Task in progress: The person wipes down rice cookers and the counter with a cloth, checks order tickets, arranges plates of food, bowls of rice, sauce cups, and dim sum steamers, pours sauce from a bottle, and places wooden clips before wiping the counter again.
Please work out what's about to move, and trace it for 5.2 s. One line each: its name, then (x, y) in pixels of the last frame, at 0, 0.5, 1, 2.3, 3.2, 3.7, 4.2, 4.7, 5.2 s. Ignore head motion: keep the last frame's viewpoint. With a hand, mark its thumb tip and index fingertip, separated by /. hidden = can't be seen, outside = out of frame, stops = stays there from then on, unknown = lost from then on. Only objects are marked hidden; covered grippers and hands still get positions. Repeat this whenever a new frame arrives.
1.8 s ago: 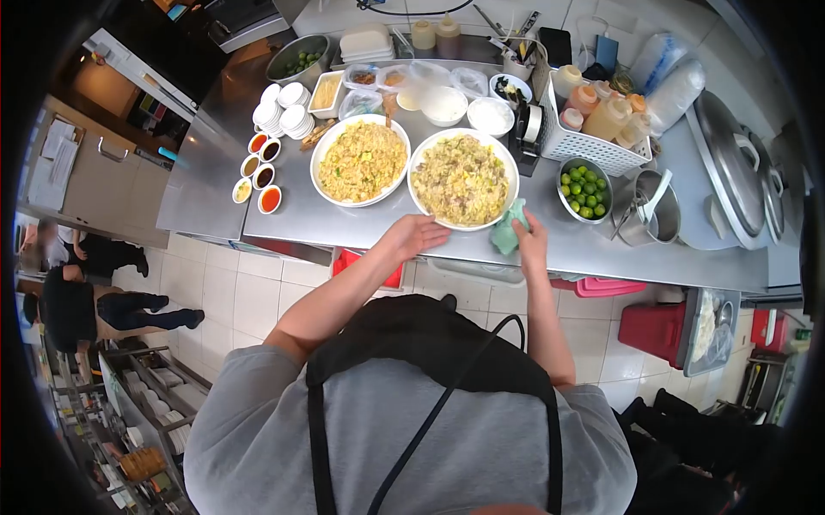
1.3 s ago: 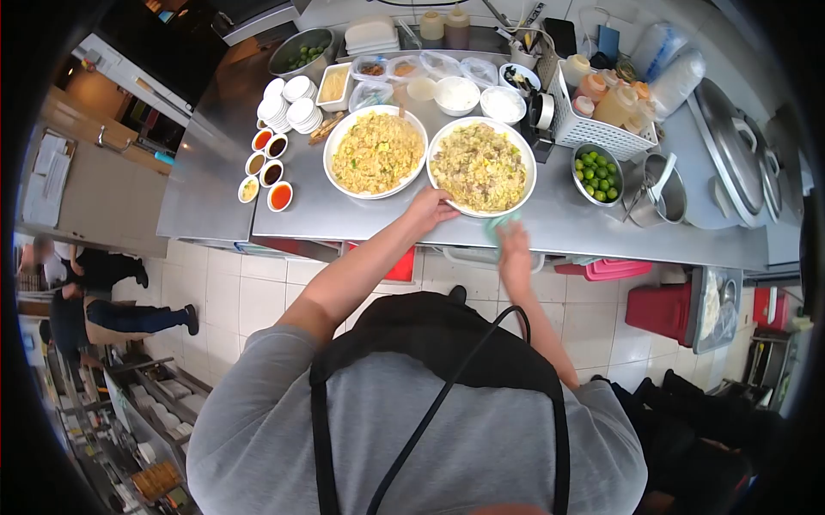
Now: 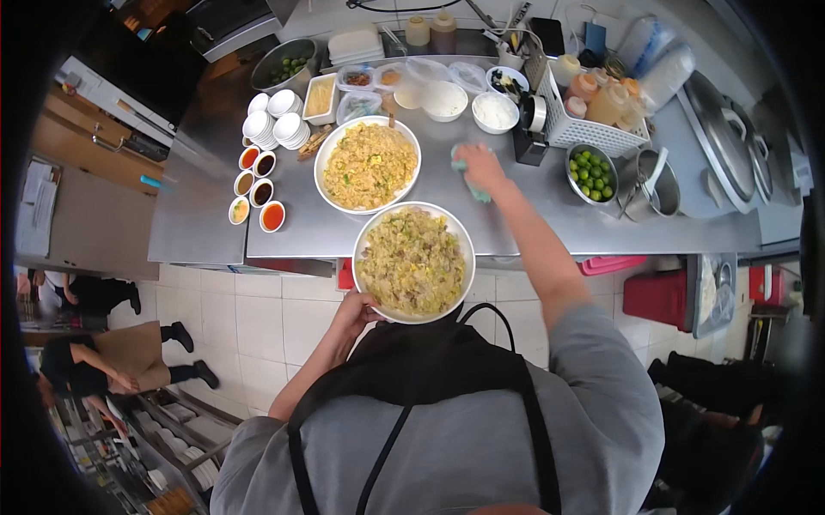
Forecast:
green cleaning cloth: (469, 174) (566, 247) (452, 140) (391, 282) (305, 199) (312, 199) stops
white bowl of fried rice with meat: (414, 263) (413, 262) (415, 264) (474, 190) stops
white bowl of yellow fried rice: (367, 165) (367, 165) (367, 165) (367, 165) (367, 165) (367, 165) (368, 162) (374, 148) (378, 145)
left hand: (374, 302)/(379, 285) (372, 301)/(378, 282) (375, 304)/(380, 286) (368, 286)/(372, 273) (277, 228)/(250, 208) (269, 231)/(250, 204) (294, 173)/(290, 151) (319, 157)/(324, 142) (302, 153)/(306, 142)
right hand: (472, 171)/(463, 161) (563, 259)/(565, 239) (445, 158)/(434, 144) (392, 284)/(389, 271) (312, 217)/(303, 207) (314, 228)/(314, 230) (369, 200)/(364, 203) (384, 184)/(379, 187) (387, 197)/(390, 198)

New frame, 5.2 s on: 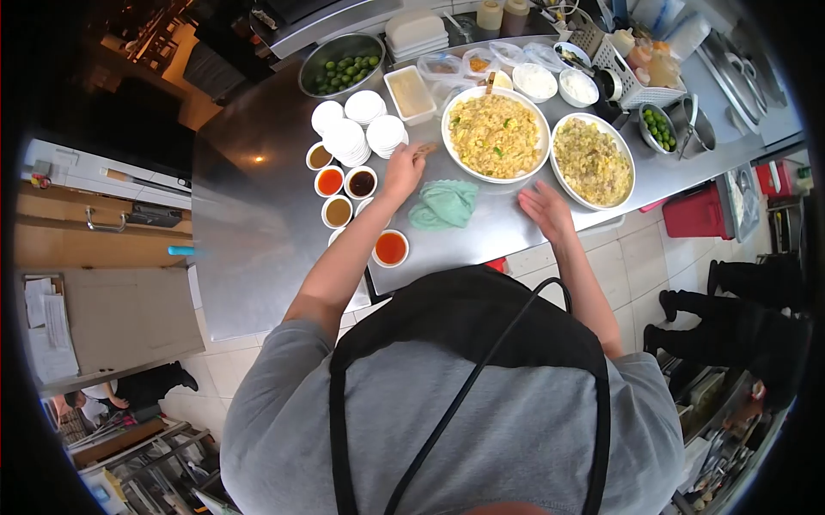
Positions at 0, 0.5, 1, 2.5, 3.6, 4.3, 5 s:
bunch of wooden clips: (421, 152) (379, 178) (377, 215) (567, 279) (547, 298) (508, 283) (523, 269)
wooden clip: hidden (419, 167) (457, 186) (628, 206) hidden hidden hidden
wooden clip: hidden hidden hidden hidden hidden (587, 239) (616, 213)
left hand: (422, 157)/(421, 143) (378, 160)/(389, 157) (392, 193)/(405, 187) (615, 266)/(610, 260) (587, 292)/(583, 293) (552, 281)/(553, 278) (566, 276)/(561, 262)
right hand: (542, 184)/(534, 184) (439, 174)/(437, 165) (477, 186)/(476, 178) (628, 212)/(628, 211) (593, 274)/(585, 273) (586, 244)/(582, 246) (616, 220)/(617, 214)

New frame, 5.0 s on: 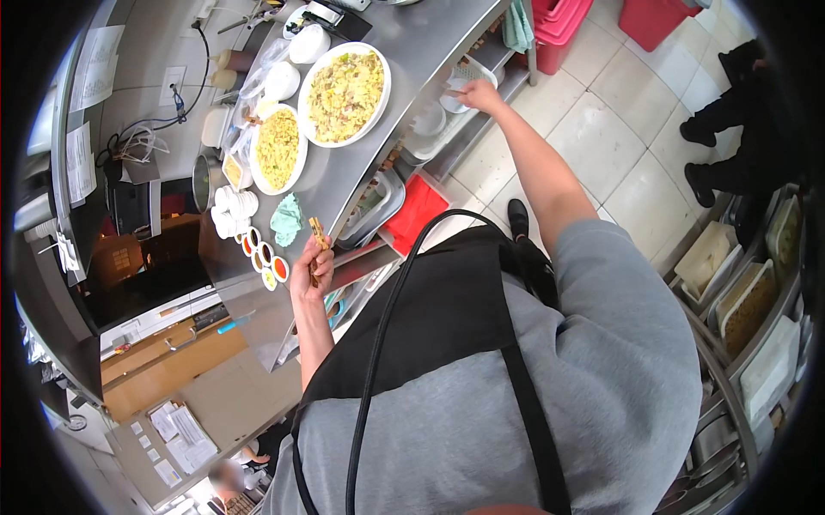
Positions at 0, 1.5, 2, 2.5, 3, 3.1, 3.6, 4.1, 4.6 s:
bunch of wooden clips: (317, 245) (344, 251) (312, 257) (302, 272) (301, 267) (302, 267) (309, 257) (309, 270) (326, 270)
wooden clip: hidden (416, 169) (387, 176) (389, 184) (390, 188) (376, 198) (374, 183) (391, 173) (387, 167)
left hand: (315, 241)/(319, 227) (341, 240)/(348, 231) (308, 253)/(317, 241) (298, 265)/(307, 254) (298, 264)/(305, 253) (299, 264)/(306, 253) (309, 250)/(315, 242) (308, 260)/(313, 252) (325, 264)/(335, 253)
right hand: (457, 98)/(460, 89) (412, 182)/(411, 167) (395, 180)/(392, 169) (393, 194)/(394, 188) (395, 196)/(395, 187) (384, 207)/(378, 195) (382, 188)/(382, 181) (389, 182)/(390, 178) (387, 172)/(390, 170)

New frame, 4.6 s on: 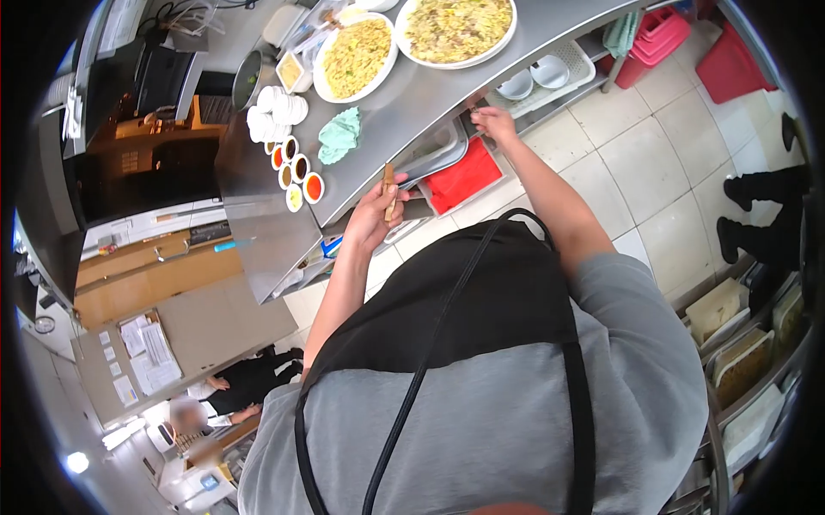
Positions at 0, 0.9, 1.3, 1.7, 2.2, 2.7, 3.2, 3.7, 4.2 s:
bunch of wooden clips: (389, 193) (334, 221) (316, 231) (313, 234) (319, 231) (356, 214) (506, 126) (560, 79) (601, 46)
wooden clip: hidden (430, 188) (375, 208) (368, 200) hidden hidden hidden hidden hidden
left hand: (393, 185)/(404, 178) (372, 214)/(376, 217) (311, 214)/(319, 206) (299, 228)/(304, 215) (304, 227)/(309, 216) (336, 209)/(341, 200) (400, 159)/(394, 149) (404, 155)/(394, 133) (400, 150)/(391, 135)
right hand: (472, 116)/(473, 116) (421, 194)/(423, 190) (382, 216)/(388, 215) (365, 205)/(367, 205) (372, 197)/(376, 199) (370, 208)/(370, 208) (508, 128)/(517, 117) (596, 43)/(599, 37) (609, 49)/(609, 49)

